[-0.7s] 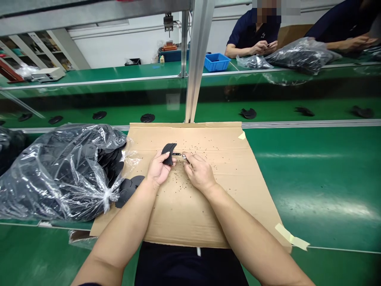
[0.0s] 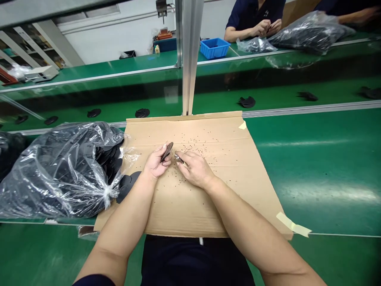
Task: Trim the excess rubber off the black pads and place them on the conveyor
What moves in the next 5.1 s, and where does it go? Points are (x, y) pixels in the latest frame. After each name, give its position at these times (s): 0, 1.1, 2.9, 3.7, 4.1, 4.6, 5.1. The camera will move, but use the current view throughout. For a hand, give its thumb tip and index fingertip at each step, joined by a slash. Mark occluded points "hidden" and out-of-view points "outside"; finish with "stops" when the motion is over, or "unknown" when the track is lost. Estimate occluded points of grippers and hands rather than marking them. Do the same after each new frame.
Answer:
black rubber pads: (167, 151) (172, 157) (164, 146) (174, 149) stops
small metal clippers: (179, 158) (179, 164) (171, 148) (190, 150) (193, 155) (190, 158) (184, 155)
left hand: (169, 145)/(170, 143) (174, 149)/(175, 148) (167, 142)/(169, 141) (177, 150)/(176, 143) (178, 152)/(178, 146) (174, 149)/(173, 144) (172, 146)/(176, 149)
right hand: (178, 163)/(174, 153) (181, 166)/(176, 161) (159, 153)/(160, 149) (180, 148)/(180, 146) (178, 151)/(183, 151) (178, 150)/(179, 148) (177, 154)/(173, 151)

